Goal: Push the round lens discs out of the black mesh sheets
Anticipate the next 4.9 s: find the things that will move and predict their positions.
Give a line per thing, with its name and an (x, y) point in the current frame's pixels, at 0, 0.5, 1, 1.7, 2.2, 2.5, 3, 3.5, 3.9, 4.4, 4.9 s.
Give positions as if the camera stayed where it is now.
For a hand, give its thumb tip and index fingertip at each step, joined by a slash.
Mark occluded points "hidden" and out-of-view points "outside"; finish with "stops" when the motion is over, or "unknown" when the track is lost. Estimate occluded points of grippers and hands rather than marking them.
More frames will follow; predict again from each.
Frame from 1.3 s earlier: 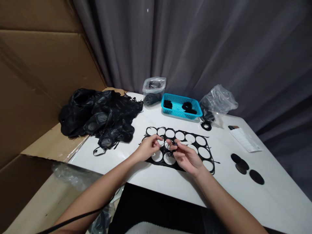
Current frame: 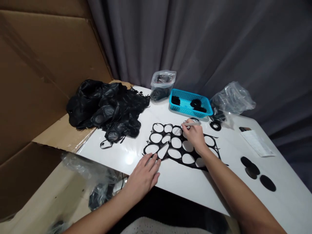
slim white tool: (192, 124) (170, 142) (166, 153) (165, 158) (164, 165) (167, 151) (213, 130) (226, 136) (227, 135) (210, 121) (204, 101)
bunch of thin black rings: (184, 127) (159, 145) (154, 148) (153, 150) (152, 150) (158, 141) (191, 137) (204, 142) (203, 136) (190, 127) (198, 105)
left hand: (159, 173)/(161, 161) (153, 175)/(154, 163) (152, 175)/(153, 163) (151, 174)/(153, 163) (151, 174)/(153, 162) (149, 173)/(152, 163) (162, 151)/(166, 142) (202, 148)/(211, 128) (202, 132)/(197, 122) (182, 124)/(180, 120) (153, 132)/(154, 131)
right hand: (181, 127)/(183, 131) (157, 146)/(161, 149) (153, 156)/(156, 158) (153, 157)/(154, 159) (153, 161)/(154, 163) (159, 146)/(162, 150) (195, 132)/(200, 137) (213, 140)/(211, 140) (214, 138)/(215, 140) (199, 126)/(202, 127) (202, 105)/(202, 105)

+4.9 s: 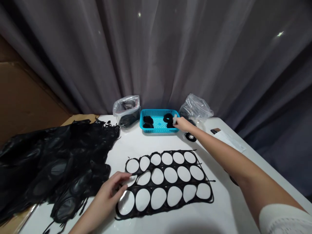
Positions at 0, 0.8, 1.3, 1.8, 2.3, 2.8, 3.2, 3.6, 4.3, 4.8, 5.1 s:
wide black mesh sheet with round holes: (164, 180) (192, 175) (242, 178) stops
slim white tool: (175, 120) (230, 164) (220, 173) (213, 180) (178, 178) (207, 176) (254, 177) (257, 184) (234, 191) (218, 181) (218, 181)
narrow black mesh strip with six circles: (82, 192) (82, 192) (89, 182) (86, 182) (122, 201) (144, 186) (166, 176) (160, 172) (157, 179) (159, 181) (159, 181)
bunch of thin black rings: (172, 124) (177, 127) stops
round dark mesh lens disc: hidden hidden hidden hidden hidden (171, 160) (199, 145) (212, 164) (199, 188) (200, 183) (200, 183)
left hand: (127, 183)/(130, 176) (148, 178)/(150, 171) (96, 162)/(93, 156) (98, 161)/(96, 164) (140, 218)/(152, 189) (147, 212)/(153, 203) (146, 208)/(147, 203) (129, 186)/(123, 187) (129, 200)/(130, 191) (193, 213)/(196, 192) (195, 215)/(197, 193)
right hand: (175, 124)/(175, 124) (214, 178)/(205, 173) unknown

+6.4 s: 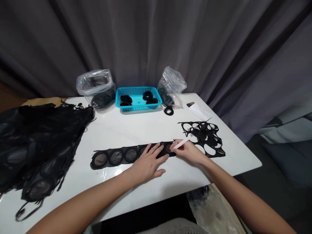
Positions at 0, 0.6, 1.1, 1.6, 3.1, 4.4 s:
slim white tool: (181, 143) (191, 131) (169, 145) (164, 165) hidden hidden
narrow black mesh strip with six circles: (137, 154) (137, 154) (137, 154) (137, 154) (136, 155) (131, 157)
bunch of thin black rings: hidden hidden (157, 151) (156, 151) (150, 139) (136, 142)
round dark mesh lens disc: (170, 148) (186, 131) hidden hidden hidden hidden
left hand: (165, 172)/(168, 156) (164, 174)/(168, 157) (154, 177)/(158, 160) (153, 177)/(158, 159) (144, 183)/(145, 163) (132, 186)/(132, 168)
right hand: (172, 149)/(172, 149) (185, 132)/(185, 134) (160, 153)/(160, 154) (159, 158)/(155, 157) (154, 140)/(155, 144) (140, 142)/(142, 145)

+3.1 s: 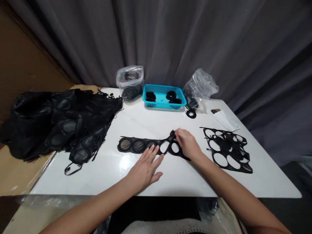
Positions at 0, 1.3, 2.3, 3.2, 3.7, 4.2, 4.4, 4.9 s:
slim white tool: hidden hidden (146, 142) (135, 136) (133, 141) (128, 158) (131, 140) (162, 120)
bunch of thin black rings: (172, 135) (158, 134) (135, 146) (125, 142) (121, 147) (122, 146) (121, 145) (144, 127)
left hand: (160, 173)/(164, 155) (149, 173)/(151, 156) (136, 170)/(137, 156) (128, 167)/(124, 154) (125, 168)/(123, 156) (124, 167)/(123, 155) (123, 166)/(124, 156) (122, 162)/(123, 155)
right hand: (176, 136)/(176, 140) (163, 135)/(163, 138) (139, 149)/(141, 152) (128, 139)/(128, 142) (124, 150)/(125, 152) (124, 153)/(122, 154) (123, 145)/(124, 148) (147, 122)/(150, 127)

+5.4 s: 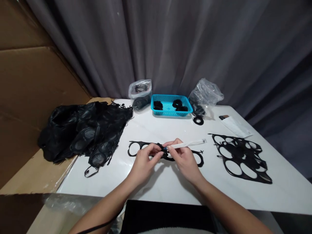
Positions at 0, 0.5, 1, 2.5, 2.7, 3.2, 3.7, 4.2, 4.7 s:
slim white tool: (187, 144) (198, 152) (185, 172) (207, 171) (199, 178) (229, 151) (199, 152) (202, 163) (204, 167)
bunch of thin black rings: (162, 150) (172, 152) (170, 154) (177, 156) (177, 155) (172, 157) (175, 155) stops
left hand: (163, 153)/(162, 153) (170, 152)/(170, 158) (170, 154)/(168, 161) (177, 156)/(178, 161) (177, 157)/(176, 163) (170, 154)/(168, 161) (173, 154)/(172, 161) (174, 155)/(174, 163) (175, 154)/(174, 160)
right hand: (168, 147)/(165, 148) (177, 151)/(172, 151) (176, 159)/(172, 160) (185, 161)/(183, 163) (183, 164)/(181, 165) (207, 145)/(210, 151) (188, 152)/(189, 156) (180, 157)/(178, 161) (181, 160)/(180, 163)

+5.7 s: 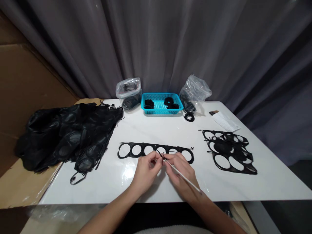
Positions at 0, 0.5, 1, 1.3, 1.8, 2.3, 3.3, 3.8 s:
slim white tool: (183, 176) (197, 163) (261, 151) (183, 111) (149, 102) (147, 121) (175, 94) (179, 101)
bunch of thin black rings: (161, 156) (161, 155) (154, 153) (138, 139) (133, 139) (136, 138) (165, 104) (170, 107)
thin black ring: hidden hidden hidden (174, 121) (145, 107) stops
left hand: (162, 158)/(161, 165) (159, 158)/(159, 164) (149, 155)/(148, 159) (138, 137)/(136, 141) (130, 131)/(133, 136) (127, 130)/(137, 132) (124, 128)/(133, 127) (121, 126)/(126, 127)
right hand: (168, 164)/(165, 165) (181, 153)/(179, 154) (237, 149)/(242, 152) (174, 116)/(177, 119) (146, 108)/(147, 109) (138, 131)/(144, 132) (163, 100)/(167, 102) (176, 107)/(176, 108)

